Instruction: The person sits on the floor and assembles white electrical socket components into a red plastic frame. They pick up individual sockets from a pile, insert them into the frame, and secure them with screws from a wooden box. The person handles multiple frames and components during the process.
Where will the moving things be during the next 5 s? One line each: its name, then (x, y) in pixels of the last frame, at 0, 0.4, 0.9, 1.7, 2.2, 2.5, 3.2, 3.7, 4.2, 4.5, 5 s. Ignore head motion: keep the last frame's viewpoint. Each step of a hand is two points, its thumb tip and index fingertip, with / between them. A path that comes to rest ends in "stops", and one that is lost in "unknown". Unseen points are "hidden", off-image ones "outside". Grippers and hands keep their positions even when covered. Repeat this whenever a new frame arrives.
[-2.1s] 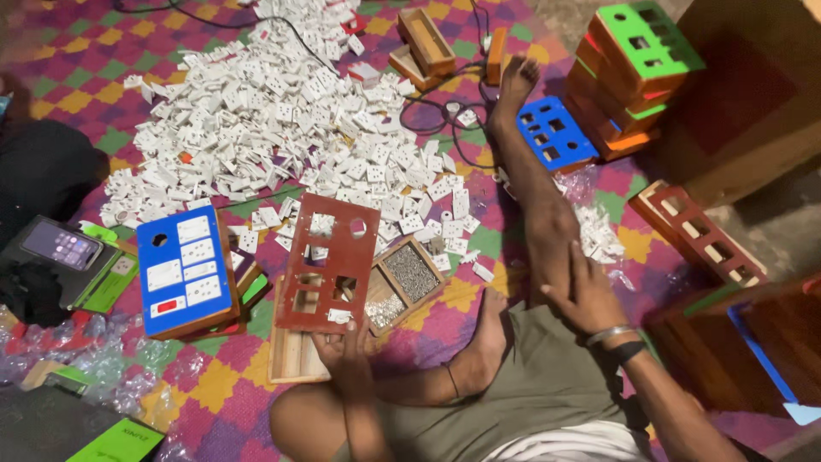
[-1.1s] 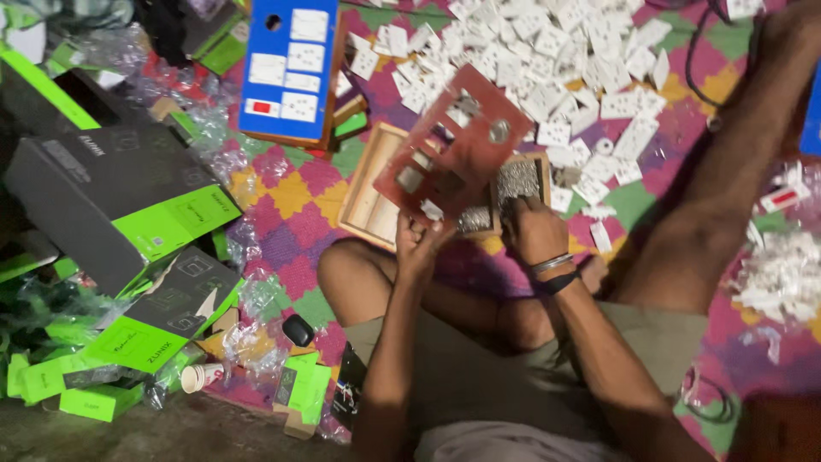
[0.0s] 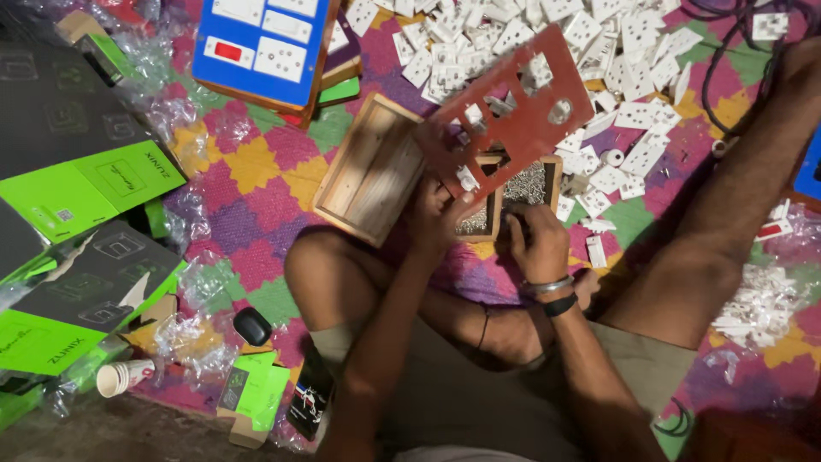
red plastic switchboard frame: (504, 115) (485, 97) (473, 94) (457, 93) (458, 97) (463, 94) (467, 95) (473, 97) (478, 92) (484, 99) (501, 104)
wooden compartment box of screws: (504, 199) (516, 200) (510, 205) (514, 214) (523, 214) (516, 207) stops
left hand: (470, 194)/(457, 167) (462, 189)/(444, 161) (455, 181)/(435, 156) (445, 179)/(414, 148) (444, 183)/(412, 150) (445, 183)/(411, 149) (451, 184)/(423, 156) (453, 183)/(430, 154) (457, 183)/(437, 156) (461, 185)/(449, 160) (472, 189)/(461, 166)
right hand: (511, 218)/(514, 211) (476, 226)/(483, 223) (556, 214)/(574, 217) (576, 201)/(590, 178) (582, 202)/(597, 179) (583, 198)/(595, 175) (573, 194)/(591, 175) (510, 220)/(510, 208) (478, 230)/(474, 225) (478, 226)/(479, 217) (488, 189)/(487, 185)

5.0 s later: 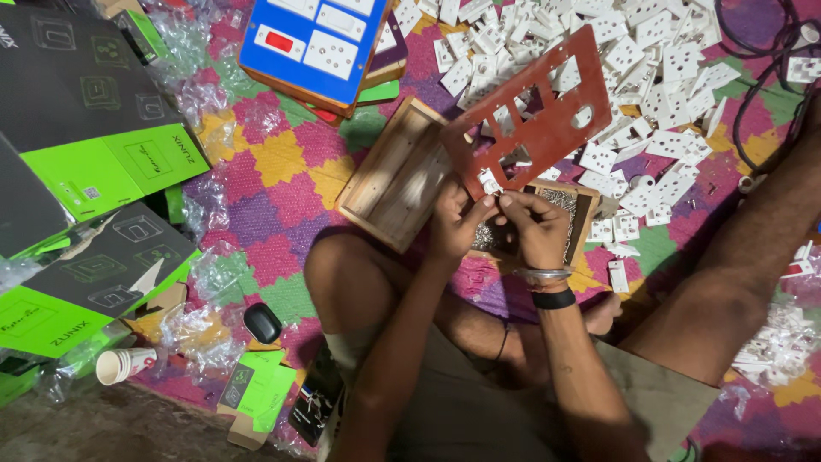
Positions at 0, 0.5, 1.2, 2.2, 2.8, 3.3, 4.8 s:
red plastic switchboard frame: (527, 115) (532, 115) (527, 115) (520, 118) (515, 119) (547, 138) (572, 145)
left hand: (489, 198)/(481, 174) (491, 199)/(483, 177) (489, 197)/(479, 172) (482, 197)/(473, 173) (481, 197)/(469, 171) (498, 208)/(493, 182) (503, 212)/(503, 189)
right hand: (505, 200)/(504, 195) (504, 198)/(504, 195) (499, 221)/(500, 199) (508, 229)/(505, 201) (485, 244)/(481, 236) (510, 180)/(509, 173) (539, 177)/(545, 184)

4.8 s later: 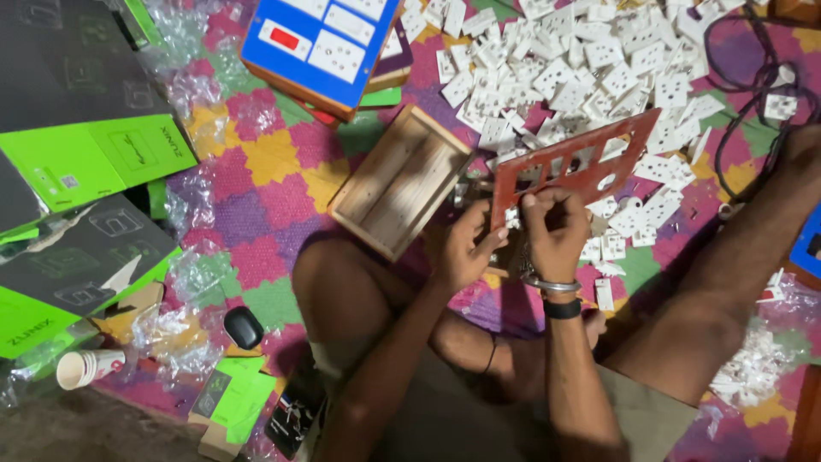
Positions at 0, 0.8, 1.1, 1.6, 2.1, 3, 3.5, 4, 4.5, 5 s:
red plastic switchboard frame: (573, 167) (522, 172) (500, 165) (497, 164) (500, 150) (533, 149) (539, 167) (553, 179) (557, 186) (559, 191)
white rectangular switch: hidden hidden hidden hidden hidden hidden (651, 141) (562, 170) (538, 164) (534, 157)
left hand: (502, 227)/(503, 205) (426, 180)/(449, 164) (424, 179)/(440, 162) (425, 179)/(442, 159) (429, 156)/(438, 141) (451, 132)/(473, 131) (467, 157)/(486, 148) (477, 166)/(497, 158) (485, 172)/(503, 160) (485, 171)/(504, 164)
right hand: (540, 196)/(545, 202) (539, 216)/(542, 214) (653, 170)/(653, 162) (665, 146)/(672, 134) (669, 80)/(677, 84) (597, 35)/(599, 16) (666, 147)/(673, 119) (561, 184)/(577, 167) (526, 176)/(546, 170) (528, 172)/(541, 171)

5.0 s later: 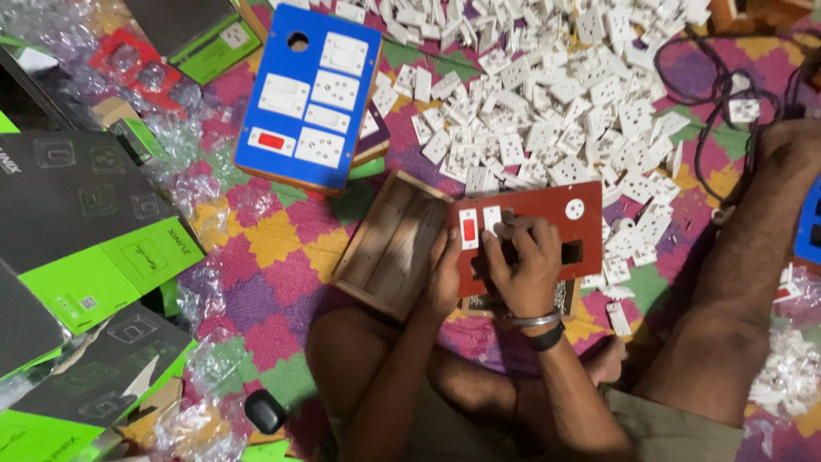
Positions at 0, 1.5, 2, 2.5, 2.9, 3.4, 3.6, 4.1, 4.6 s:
red plastic switchboard frame: (526, 239) (451, 282) (522, 210) (526, 235) (535, 235) (546, 212) (476, 184) (505, 182) (493, 186)
white rectangular switch: (493, 219) (426, 266) (494, 190) (491, 219) (502, 210) (509, 187) (433, 179) (467, 172) (452, 178)
white rectangular switch: hidden hidden (581, 216) (516, 217) (527, 212) (532, 189) (447, 178) (479, 175) (465, 179)
left hand: (452, 232)/(470, 219) (464, 197)/(485, 197) (434, 205)/(456, 200) (450, 224)/(464, 204) (471, 215)/(480, 203) (566, 249)/(569, 247) (599, 290)/(588, 278) (566, 286)/(552, 270) (560, 288)/(539, 279)
right hand: (491, 234)/(502, 232) outside/(807, 138) (567, 232)/(587, 226) (510, 232)/(529, 230) (523, 226)/(530, 221) (640, 200)/(667, 184) outside outside outside

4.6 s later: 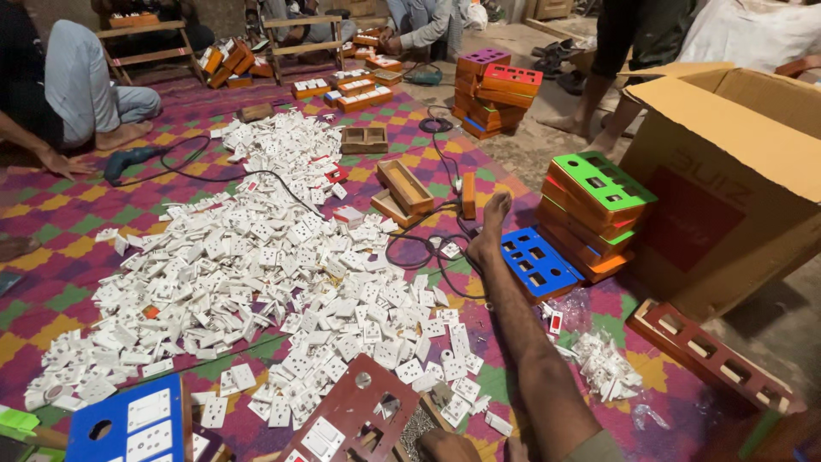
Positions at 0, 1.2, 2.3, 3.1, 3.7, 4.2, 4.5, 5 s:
red plastic switchboard frame: (353, 420) (357, 442) (334, 449) (351, 456) (366, 451) (346, 441) (342, 442) (354, 440)
white rectangular switch: (318, 444) (326, 457) outside outside (337, 453) (316, 450) (311, 450) (320, 450)
white rectangular switch: (328, 435) (336, 444) (314, 454) (330, 455) (346, 440) (326, 436) (321, 439) (331, 437)
left hand: (460, 445)/(443, 453) outside outside outside outside outside outside outside
right hand: (479, 204)/(508, 190) (405, 448)/(398, 446) (403, 459)/(406, 453) outside (452, 257)/(459, 252) (499, 205)/(506, 204) (482, 205)/(501, 211) (412, 436)/(405, 428)

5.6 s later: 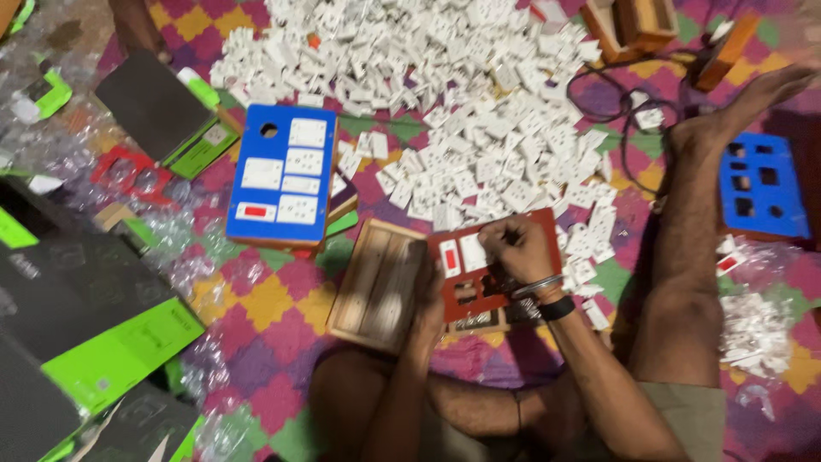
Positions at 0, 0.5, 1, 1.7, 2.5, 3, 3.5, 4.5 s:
red plastic switchboard frame: (494, 263) (485, 270) (487, 265) (465, 245) (485, 257) (484, 261) (485, 259) (501, 288)
white rectangular switch: (468, 253) (461, 256) (457, 252) (434, 236) (457, 246) (462, 251) (457, 250) (460, 291)
white rectangular switch: (480, 249) (475, 253) (470, 248) (447, 231) (467, 242) (474, 249) (470, 248) (474, 286)
left hand: (433, 262)/(434, 245) (431, 266)/(438, 250) (427, 263)/(432, 247) (404, 258)/(415, 246) (424, 257)/(433, 240) (430, 258)/(444, 240) (423, 264)/(429, 243) (448, 285)/(441, 276)
right hand: (480, 239)/(481, 238) (480, 241)/(483, 232) (472, 234)/(476, 226) (515, 296)/(516, 289) (474, 238)/(468, 234) (463, 236)/(467, 224) (464, 232)/(471, 216) (548, 279)/(541, 283)

